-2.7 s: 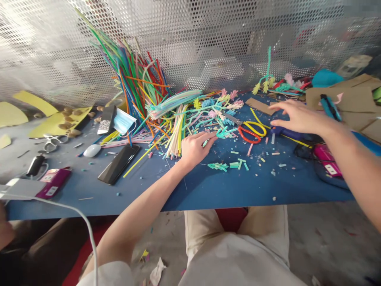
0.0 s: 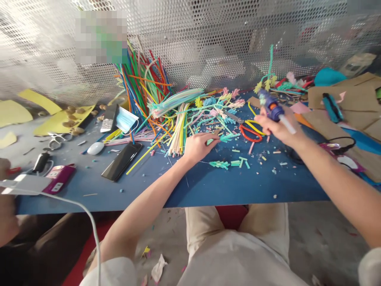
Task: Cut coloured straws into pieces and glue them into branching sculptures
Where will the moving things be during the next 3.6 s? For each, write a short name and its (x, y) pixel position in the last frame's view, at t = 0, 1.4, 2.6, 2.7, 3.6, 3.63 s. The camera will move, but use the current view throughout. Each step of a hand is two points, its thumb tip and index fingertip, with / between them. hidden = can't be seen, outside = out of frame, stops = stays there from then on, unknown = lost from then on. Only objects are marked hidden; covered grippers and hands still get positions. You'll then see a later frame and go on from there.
blue hot glue gun: hidden (247, 130) (252, 134) (250, 130) (258, 139) (259, 136)
teal branching sculpture: (226, 138) (232, 145) (233, 148) (233, 146) (231, 140) (231, 140)
left hand: (219, 141)/(218, 140) (220, 144)/(224, 143) (222, 145)/(225, 145) (221, 144)/(224, 144) (222, 141)/(221, 140) (221, 141)/(221, 139)

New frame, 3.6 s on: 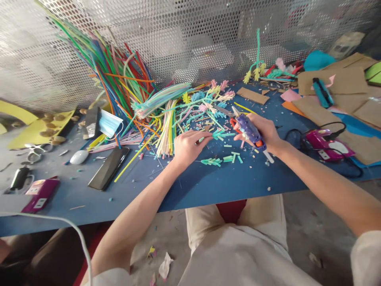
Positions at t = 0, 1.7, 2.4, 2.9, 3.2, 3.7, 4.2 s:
blue hot glue gun: (248, 131) (264, 118) (271, 121) stops
short teal cut piece: (234, 159) (234, 159) (234, 158) (233, 143) (224, 128) (223, 133) hidden
right hand: (237, 140)/(240, 135) (254, 126)/(265, 124) (241, 154)/(238, 156) (239, 143)/(239, 145) (230, 129)/(226, 131) (227, 132)/(227, 137) (227, 134)/(226, 137)

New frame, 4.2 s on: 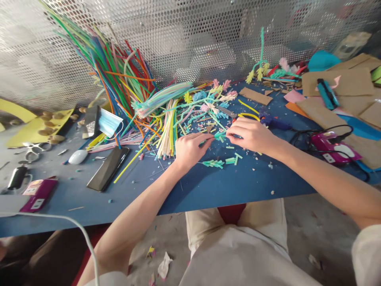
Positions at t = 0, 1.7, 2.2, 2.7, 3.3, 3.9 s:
teal branching sculpture: (220, 137) (237, 106) stops
black phone: (92, 122) hidden hidden (87, 118) (90, 117) (91, 112)
right hand: (230, 135)/(228, 139) (246, 110)/(247, 115) (246, 111)/(246, 115) stops

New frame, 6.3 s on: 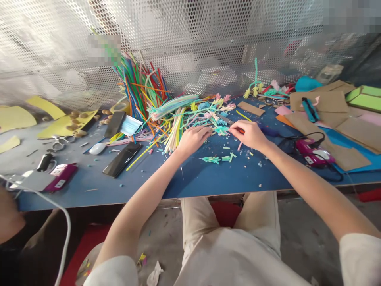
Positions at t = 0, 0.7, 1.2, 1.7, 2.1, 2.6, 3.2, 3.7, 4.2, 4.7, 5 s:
blue hot glue gun: (270, 131) (270, 131) (270, 131) (270, 131) (270, 131) (270, 131) (270, 131) (270, 131) (267, 130) (264, 129) (269, 106)
teal branching sculpture: (221, 130) (220, 135) (220, 135) (220, 135) (221, 135) (221, 135) (221, 135) (220, 135) (219, 133) (220, 138) (220, 137)
bent yellow pipe cleaner: hidden (261, 138) (261, 138) (261, 138) (261, 138) (261, 138) (261, 138) (261, 138) (261, 138) (261, 138) (265, 128)
left hand: (212, 134)/(212, 131) (213, 138)/(214, 135) (214, 140)/(215, 138) (214, 139)/(214, 137) (214, 139)/(214, 137) (214, 139)/(214, 137) (214, 139)/(215, 136) (213, 139)/(214, 136) (209, 136)/(210, 134) (212, 139)/(212, 139) (211, 139)/(211, 139)
right hand: (230, 131)/(231, 134) (223, 145)/(222, 134) (224, 137)/(224, 137) (226, 136)/(227, 134) (227, 136)/(226, 136) (228, 135)/(228, 135) (226, 135)/(228, 135) (225, 135)/(227, 136) (240, 124)/(239, 123) (264, 134)/(264, 126) (266, 115)/(273, 111)

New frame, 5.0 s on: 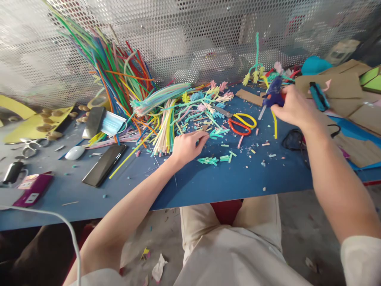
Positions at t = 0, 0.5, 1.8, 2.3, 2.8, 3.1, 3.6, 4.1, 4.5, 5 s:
blue hot glue gun: (274, 94) (271, 96) (248, 128) (244, 132) (244, 131) (244, 131) (257, 120) (260, 128) stops
teal branching sculpture: (217, 134) (217, 135) (216, 133) (217, 133) (216, 134) (216, 133) (213, 127) (214, 126) (211, 124) (215, 131)
bent yellow pipe cleaner: (275, 125) (259, 124) (269, 104) stops
left hand: (206, 137)/(207, 136) (207, 138)/(208, 137) (206, 137)/(206, 136) (207, 137)/(208, 136) (207, 137)/(207, 136) (206, 136)/(207, 135) (202, 132)/(204, 129) (203, 132)/(205, 130) (199, 129)/(200, 128) (205, 136)/(206, 135)
right hand: (270, 106)/(279, 100) (248, 112)/(252, 113) (241, 139)/(244, 138) (237, 144)/(244, 139) (236, 143)/(244, 139) (236, 140)/(246, 137) (261, 124)/(259, 112) (216, 140)/(216, 138) (252, 106)/(245, 101) (228, 126)/(225, 121)

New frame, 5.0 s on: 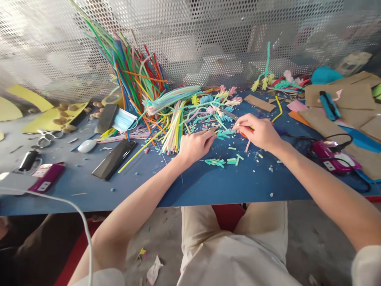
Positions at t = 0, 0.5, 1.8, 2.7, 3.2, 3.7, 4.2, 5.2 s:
teal branching sculpture: (224, 133) (225, 138) (226, 137) (224, 132) (231, 140) (233, 153) (234, 149) (233, 160)
left hand: (214, 137)/(214, 137) (215, 140)/(216, 140) (218, 139)/(217, 138) (213, 137)/(212, 137) (217, 142)/(218, 140) (220, 149)/(222, 145) (219, 145)/(221, 142) (220, 151)/(224, 144)
right hand: (238, 129)/(235, 124) (233, 136)/(230, 138) (232, 135)/(231, 138) (243, 123)/(236, 123) (254, 118)/(223, 132) (269, 136)/(215, 141) (261, 132)/(219, 149) (275, 136)/(227, 150)

